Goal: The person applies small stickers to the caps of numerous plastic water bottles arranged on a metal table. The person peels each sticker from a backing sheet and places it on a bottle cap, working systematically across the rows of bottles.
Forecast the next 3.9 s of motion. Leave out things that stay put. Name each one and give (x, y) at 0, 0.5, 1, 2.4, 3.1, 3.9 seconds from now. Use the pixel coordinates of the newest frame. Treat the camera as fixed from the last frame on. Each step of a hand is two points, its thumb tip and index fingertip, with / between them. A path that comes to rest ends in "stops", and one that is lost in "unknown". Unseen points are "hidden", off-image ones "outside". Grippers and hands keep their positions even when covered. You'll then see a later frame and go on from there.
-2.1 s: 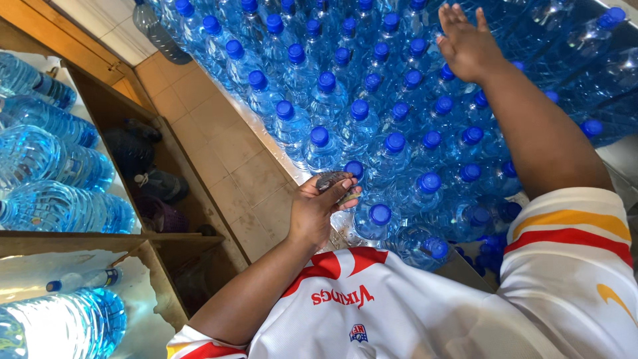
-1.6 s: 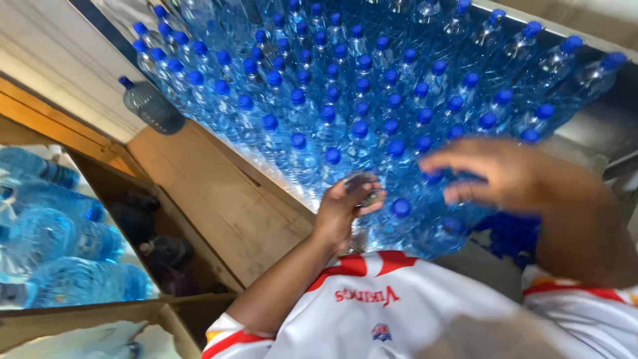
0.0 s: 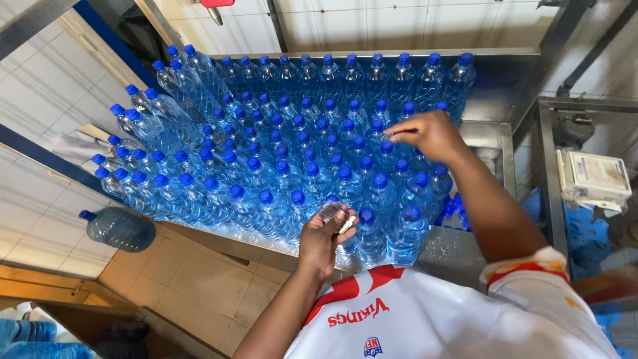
bundle of clear plastic seals: (337, 217) (338, 206) (328, 200) (350, 194) (345, 196) (347, 201)
clear plastic seal: (385, 137) (367, 151) hidden hidden hidden hidden
left hand: (344, 212)/(345, 208) (340, 203)/(344, 195) (330, 193)/(329, 190) (350, 191)/(357, 184) (347, 190)/(350, 187) (350, 196)/(353, 192)
right hand: (393, 138)/(389, 132) (364, 161)/(361, 153) (375, 126)/(362, 115) (400, 158)/(393, 155) (425, 164)/(416, 153) (411, 216)/(407, 205)

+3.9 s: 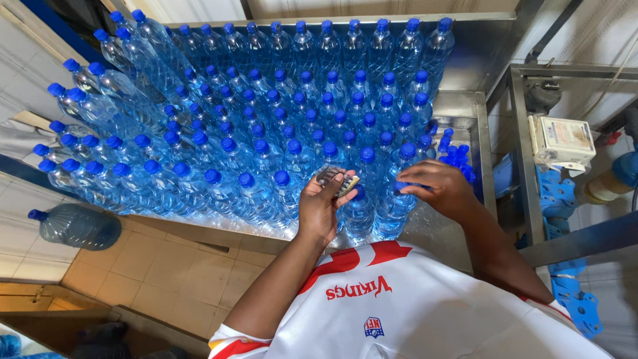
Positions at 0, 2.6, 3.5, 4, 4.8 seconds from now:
bundle of clear plastic seals: (337, 182) hidden (300, 167) (308, 177) (298, 184)
clear plastic seal: hidden hidden (310, 152) (313, 136) (336, 89)
left hand: (341, 176)/(342, 171) (325, 217)/(303, 227) (313, 158)/(305, 159) (318, 171)/(311, 167) (308, 176)/(302, 174)
right hand: (402, 192)/(398, 181) (334, 108)/(324, 93) (317, 146)/(307, 144) (323, 125)/(312, 131) (330, 88)/(328, 88)

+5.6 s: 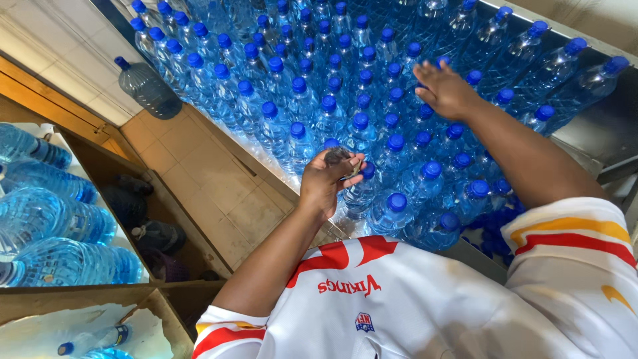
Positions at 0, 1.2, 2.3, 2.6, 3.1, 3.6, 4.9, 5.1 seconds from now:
bundle of clear plastic seals: (343, 163) (346, 157) (346, 159) (345, 160) (350, 166) (350, 169) (372, 176) (365, 172)
clear plastic seal: hidden (365, 150) (442, 63) (444, 61) hidden hidden hidden hidden
clear plastic seal: hidden hidden hidden hidden hidden hidden (398, 169) (474, 108)
left hand: (356, 160)/(351, 156) (351, 155)/(353, 153) (354, 154)/(353, 154) (353, 155)/(353, 152) (359, 161)/(360, 157) (362, 163)/(357, 161) (388, 184)/(385, 175) (379, 171)/(376, 166)
right hand: (413, 91)/(410, 76) (373, 152)/(369, 147) (448, 53)/(442, 55) (449, 54)/(447, 52) (435, 71)/(435, 52) (436, 75)/(435, 51) (430, 167)/(406, 160) (477, 120)/(476, 107)

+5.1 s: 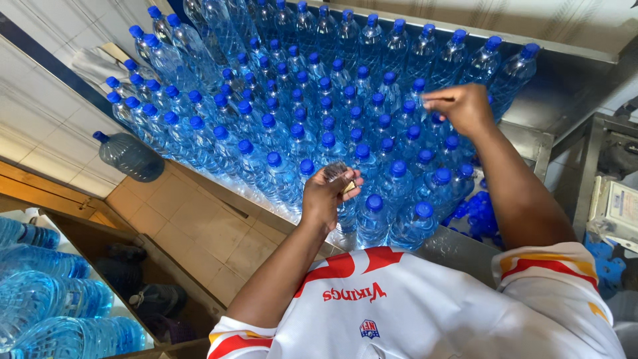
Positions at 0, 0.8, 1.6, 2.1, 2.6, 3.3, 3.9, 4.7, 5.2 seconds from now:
clear plastic seal: (420, 103) (412, 116) hidden hidden hidden hidden hidden hidden hidden
clear plastic seal: hidden hidden (363, 169) (359, 174) (374, 141) (414, 100) hidden hidden hidden
clear plastic seal: hidden hidden hidden hidden hidden hidden hidden (347, 177) (414, 83)
right hand: (425, 112)/(421, 102) (412, 125)/(411, 122) (367, 172)/(363, 160) (366, 172)/(363, 167) (386, 137)/(375, 132) (409, 99)/(411, 96) (373, 134)/(370, 120) (359, 177)/(351, 178) (415, 80)/(414, 80)

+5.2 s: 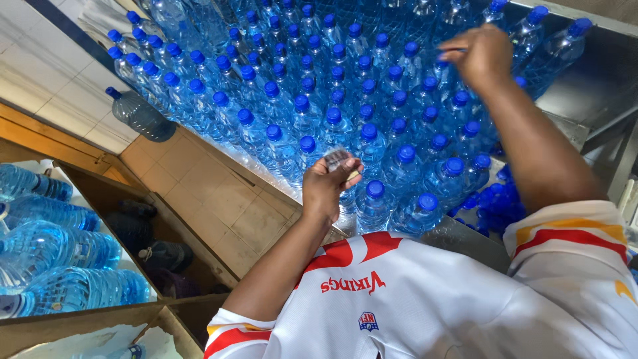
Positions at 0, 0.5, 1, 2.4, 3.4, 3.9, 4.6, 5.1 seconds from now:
bundle of clear plastic seals: (341, 164) (344, 168) (349, 169) (377, 178) (373, 178) (355, 180) (349, 171) (356, 168)
left hand: (353, 161)/(350, 156) (345, 163)/(352, 157) (351, 168)/(355, 159) (388, 175)/(390, 171) (377, 171)/(387, 172) (358, 175)/(368, 172) (359, 167)/(357, 164) (366, 166)/(362, 164)
right hand: (440, 54)/(438, 54) (443, 49)/(444, 50) (436, 65)/(442, 42) (484, 132)/(489, 125) (473, 128)/(476, 121) (469, 127)/(472, 119) (374, 169)/(379, 149) (381, 159)/(375, 154)

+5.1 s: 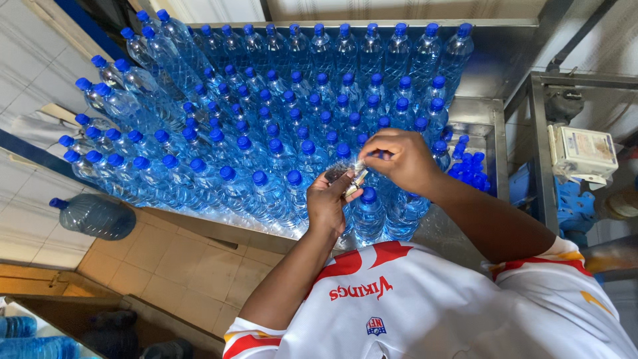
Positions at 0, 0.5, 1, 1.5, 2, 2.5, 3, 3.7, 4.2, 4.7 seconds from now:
bundle of clear plastic seals: (345, 177) (344, 179) (347, 175) (349, 176) (343, 175) (344, 173) (336, 177) (357, 178) (356, 167) (352, 169)
clear plastic seal: (358, 166) (402, 97) (401, 105) (402, 100) hidden hidden hidden hidden hidden hidden
clear plastic seal: hidden hidden hidden hidden hidden hidden (353, 161) (376, 170) (440, 109) hidden
left hand: (353, 172)/(348, 172) (351, 172)/(348, 170) (354, 169)/(351, 169) (355, 169)/(352, 169) (349, 169)/(345, 170) (353, 170)/(349, 168) (346, 171)/(343, 170) (368, 173)/(365, 169) (357, 161)/(361, 158) (351, 167)/(356, 158)
right hand: (365, 160)/(359, 156) (404, 99)/(400, 95) (404, 102)/(402, 100) (400, 102)/(398, 98) (391, 117)/(396, 96) (357, 162)/(356, 163) (357, 156)/(355, 150) (384, 175)/(378, 171) (443, 105)/(441, 103) (447, 108)/(434, 98)

